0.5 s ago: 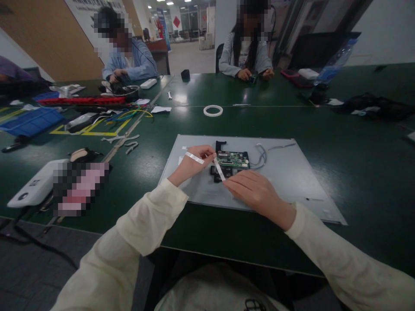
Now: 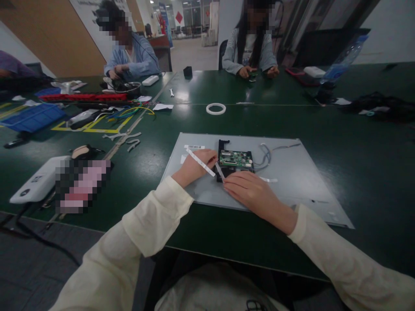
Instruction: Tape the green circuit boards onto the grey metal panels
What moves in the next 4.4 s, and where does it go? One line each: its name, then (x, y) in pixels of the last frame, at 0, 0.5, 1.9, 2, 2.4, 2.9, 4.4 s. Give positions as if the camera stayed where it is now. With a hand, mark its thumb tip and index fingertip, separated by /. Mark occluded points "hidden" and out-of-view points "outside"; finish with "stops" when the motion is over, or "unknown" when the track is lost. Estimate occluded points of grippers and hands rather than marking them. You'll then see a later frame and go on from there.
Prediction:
white tape strip: (201, 162) (201, 162) (213, 176) (213, 175) (212, 174) (225, 176) (225, 149)
left hand: (216, 159)/(215, 162) (215, 161)/(215, 162) (228, 161)/(225, 163) (228, 162)/(226, 164) (221, 159)/(221, 160) (201, 137)/(203, 145) (218, 146)/(214, 152)
right hand: (228, 188)/(224, 187) (227, 190)/(224, 189) (229, 190)/(228, 188) (228, 189)/(228, 189) (232, 188)/(231, 194) (241, 186)/(241, 192) (233, 148)/(237, 153)

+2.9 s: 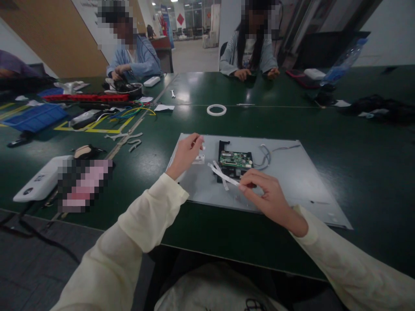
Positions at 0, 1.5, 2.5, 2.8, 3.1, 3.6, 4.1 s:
white tape strip: (226, 176) (226, 149) (223, 150) stops
left hand: (203, 138)/(204, 145) (219, 147)/(214, 153) (216, 149)/(212, 150) (215, 149)/(209, 151) (209, 150)/(205, 152) (207, 149)/(205, 152) (205, 149)/(204, 152)
right hand: (241, 186)/(242, 193) (233, 148)/(237, 154) (230, 149)/(237, 152) (231, 149)/(239, 152) (233, 149)/(243, 153) (234, 148)/(231, 153) (260, 149)/(255, 150)

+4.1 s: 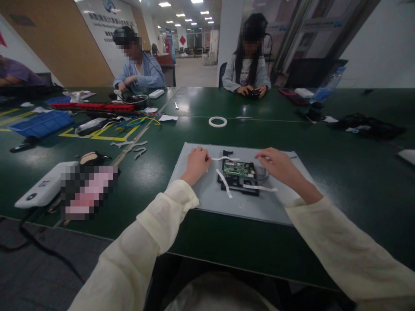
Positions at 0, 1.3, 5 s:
grey metal panel: (245, 183) (294, 176) (289, 140)
white tape strip: (224, 158) (328, 142) (328, 142)
left hand: (208, 158)/(207, 161) (204, 153)/(205, 154) (222, 174)/(228, 166)
right hand: (260, 158)/(255, 160) (250, 177)/(242, 168) unknown

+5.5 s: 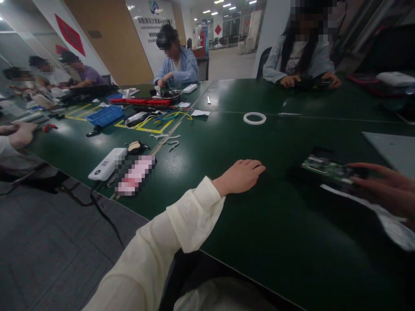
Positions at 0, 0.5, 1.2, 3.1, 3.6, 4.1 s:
green circuit board in black bracket with cables: (327, 169) (292, 175) (284, 177) (276, 181) (277, 181) (274, 183)
white tape strip: hidden hidden outside outside outside (287, 165)
left hand: (258, 177)/(267, 169) (268, 179)/(274, 168) (272, 200)/(285, 181) (264, 198)/(277, 185) stops
right hand: (346, 180)/(341, 168) (310, 182)/(310, 168) (301, 185)/(294, 168) unknown

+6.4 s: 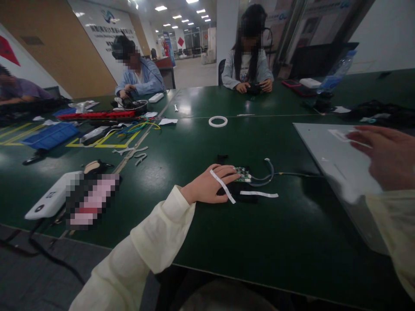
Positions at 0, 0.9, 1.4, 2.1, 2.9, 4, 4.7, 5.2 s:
green circuit board in black bracket with cables: (239, 175) (237, 175) (236, 177) (235, 174) (228, 168) (222, 153) (221, 153) (218, 148)
white tape strip: (353, 141) (210, 187) (210, 186) (207, 180) (201, 174) (197, 169) (196, 169) (194, 166)
white tape strip: (224, 186) (216, 181) (220, 185) (218, 178) (211, 171) (205, 164) (205, 163) (201, 160)
left hand: (231, 197)/(242, 176) (230, 202)/(239, 179) (233, 205)/(240, 171) (229, 198)/(234, 164) (222, 192)/(228, 159) (221, 179)/(218, 147) (222, 177)/(216, 146) (220, 173)/(213, 143)
right hand: (344, 132)/(341, 128) (216, 194)/(209, 191) (284, 146)/(283, 139) (298, 157)/(296, 147) (304, 152)/(296, 144) (305, 149)/(303, 141) (291, 163)/(293, 165) (283, 163)/(286, 155)

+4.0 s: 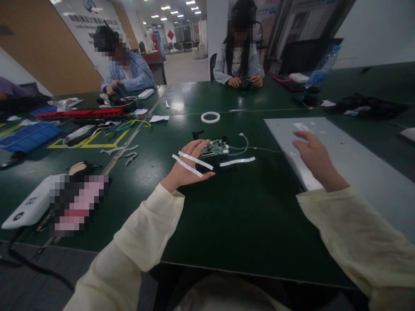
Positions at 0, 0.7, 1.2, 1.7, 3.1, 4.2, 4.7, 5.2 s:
grey metal panel: (340, 168) (340, 168) (340, 167) (333, 169) (240, 182) (232, 176) stops
green circuit board in black bracket with cables: (214, 149) (213, 149) (210, 144) (207, 143) (231, 163) (228, 166) stops
white tape strip: (187, 166) (187, 166) (185, 163) (183, 162) (201, 172) (202, 175) (200, 175) (197, 174)
white tape strip: (196, 161) (196, 159) (193, 157) (191, 155) (212, 167) (212, 171) (211, 171) (208, 171)
left hand: (214, 175)/(209, 143) (215, 174)/(208, 142) (212, 169)/(204, 140) (211, 167)/(202, 137) (228, 186)/(228, 152) (225, 189)/(226, 157) (224, 189)/(225, 156) (221, 190)/(223, 156)
right hand: (294, 142)/(292, 135) (281, 157)/(283, 159) (274, 157)/(276, 148) (265, 159)/(264, 150) (244, 241)/(217, 231) (279, 158)/(282, 146) (281, 157)/(283, 143) (274, 156)/(269, 144)

